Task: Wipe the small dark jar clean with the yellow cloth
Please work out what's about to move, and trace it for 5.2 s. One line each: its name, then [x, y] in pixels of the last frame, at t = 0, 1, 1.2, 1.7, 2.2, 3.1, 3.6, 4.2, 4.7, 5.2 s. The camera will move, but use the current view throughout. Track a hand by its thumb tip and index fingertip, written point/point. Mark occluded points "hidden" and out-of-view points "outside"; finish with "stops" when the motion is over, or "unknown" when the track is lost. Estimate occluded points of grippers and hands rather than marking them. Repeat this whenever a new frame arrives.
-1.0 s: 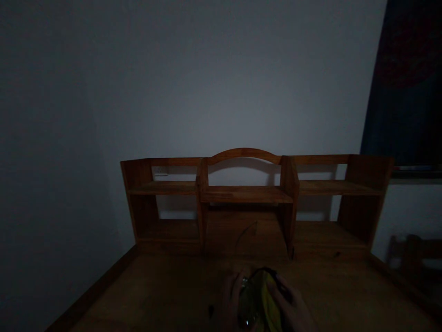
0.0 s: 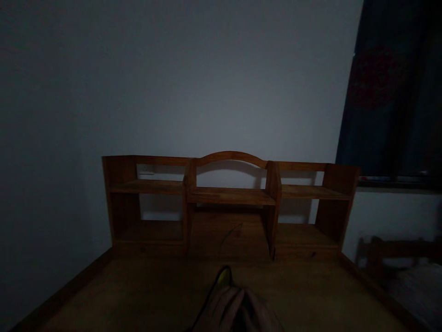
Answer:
small dark glass jar: hidden [234, 317] [235, 319] [234, 325] outside [233, 328] [235, 328] outside [230, 316] [234, 330]
yellow cloth with dark trim: [224, 284] outside outside outside outside outside outside outside outside outside
left hand: [234, 320]/[241, 292] outside/[238, 290] outside/[233, 288] outside/[238, 292] outside/[241, 297] outside/[240, 295] outside/[240, 293] outside/[244, 300] outside/[236, 289] outside/[241, 295]
right hand: [244, 311]/[236, 293] [247, 304]/[238, 289] [253, 309]/[243, 293] [240, 307]/[236, 287] [247, 311]/[241, 301] [239, 309]/[233, 297] [250, 313]/[243, 305] [249, 314]/[243, 310] [244, 312]/[239, 288] [247, 311]/[241, 306]

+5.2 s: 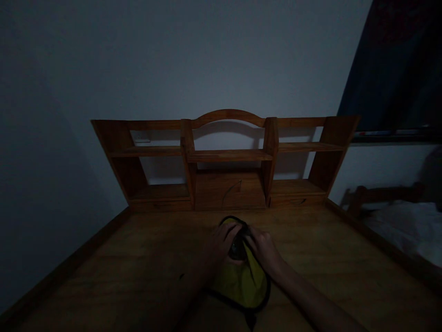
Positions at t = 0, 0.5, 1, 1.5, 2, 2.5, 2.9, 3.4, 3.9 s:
small dark glass jar: [236, 246] [233, 243] [237, 246] [229, 239] [231, 239] [231, 237] [228, 232] [233, 232] [231, 230]
yellow cloth with dark trim: [242, 275] [228, 272] [242, 276] [231, 283] [236, 276] [237, 275] [238, 274] [238, 267] [239, 263]
left hand: [244, 261]/[241, 226] [236, 248]/[237, 226] [235, 244]/[245, 235] [231, 241]/[237, 227] [237, 250]/[236, 224] [236, 246]/[229, 221] [234, 239]/[224, 216] [234, 241]/[236, 217] [234, 237]/[227, 217]
right hand: [246, 236]/[242, 234] [239, 243]/[236, 226] [248, 240]/[242, 233] [235, 238]/[232, 230] [243, 234]/[237, 237] unknown

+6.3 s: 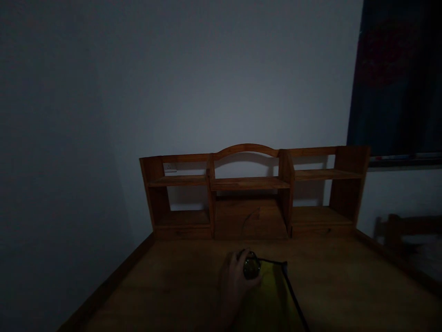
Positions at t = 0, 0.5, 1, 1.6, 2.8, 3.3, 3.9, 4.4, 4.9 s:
small dark glass jar: [251, 267] [250, 266] [250, 267] [254, 271] [255, 271] [251, 263] [263, 273] stops
yellow cloth with dark trim: [268, 298] [268, 298] [268, 298] [265, 311] [263, 314] [266, 308] [269, 320] [270, 320] [269, 324]
left hand: [257, 282]/[248, 251] [257, 281]/[248, 251] [256, 279]/[248, 251] [257, 288]/[251, 250] [257, 282]/[262, 255] [254, 271]/[253, 246] [262, 286]/[273, 264] [262, 290]/[268, 259] [263, 290]/[267, 257]

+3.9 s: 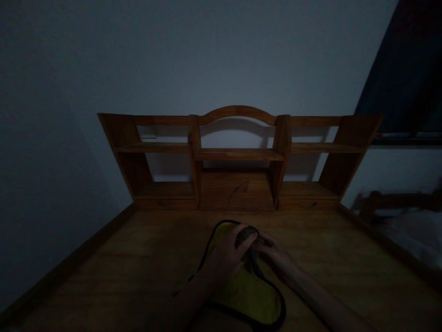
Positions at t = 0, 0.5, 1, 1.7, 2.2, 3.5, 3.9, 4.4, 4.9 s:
left hand: [243, 253]/[256, 235] [243, 256]/[252, 230] [244, 257]/[251, 228] [246, 256]/[251, 228] [242, 258]/[256, 233] [243, 265]/[260, 239] [249, 266]/[258, 232] [251, 262]/[252, 227] [252, 255]/[244, 222]
right hand: [253, 244]/[249, 234] [253, 245]/[248, 232] [261, 239]/[256, 242] [255, 242]/[250, 235] [253, 243]/[254, 237] [251, 252]/[248, 251] [255, 240]/[256, 251] [255, 239]/[253, 237] unknown

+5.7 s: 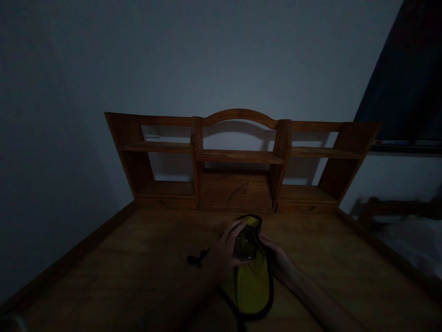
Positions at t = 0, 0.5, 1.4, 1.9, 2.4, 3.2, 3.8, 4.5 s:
small dark glass jar: [246, 243] [246, 246] [248, 255] [247, 253] [247, 254] [249, 248] [246, 250] [249, 253]
yellow cloth with dark trim: [248, 278] [251, 281] [245, 281] [248, 279] [248, 281] [243, 231] [244, 234] [250, 277]
left hand: [250, 259]/[244, 225] [253, 261]/[243, 225] [255, 280]/[254, 236] [252, 271]/[254, 239] [251, 268]/[255, 240] [243, 253]/[254, 238] [254, 271]/[254, 237] [246, 265]/[256, 240]
right hand: [258, 236]/[250, 229] [258, 234]/[248, 234] [254, 250]/[249, 247] [253, 246]/[246, 243] [256, 245]/[248, 242] [250, 250]/[248, 238] [255, 244]/[246, 243] [254, 244]/[246, 241]

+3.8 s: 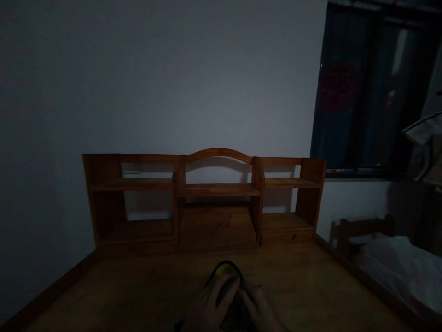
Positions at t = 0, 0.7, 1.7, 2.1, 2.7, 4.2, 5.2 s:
small dark glass jar: [229, 300] [233, 304] [233, 306] [228, 302] [229, 303] [226, 299] [237, 310]
yellow cloth with dark trim: [227, 279] outside outside outside outside outside outside
left hand: [239, 329]/[237, 281] [231, 322]/[239, 284] [241, 330]/[240, 283] [237, 321]/[236, 278] [239, 326]/[237, 278] [233, 320]/[221, 270] [232, 308]/[247, 293]
right hand: [237, 290]/[229, 291] [237, 290]/[229, 287] [242, 293]/[235, 292] [239, 291]/[233, 280] [238, 289]/[235, 299] [243, 286]/[238, 297] [246, 294]/[239, 292]

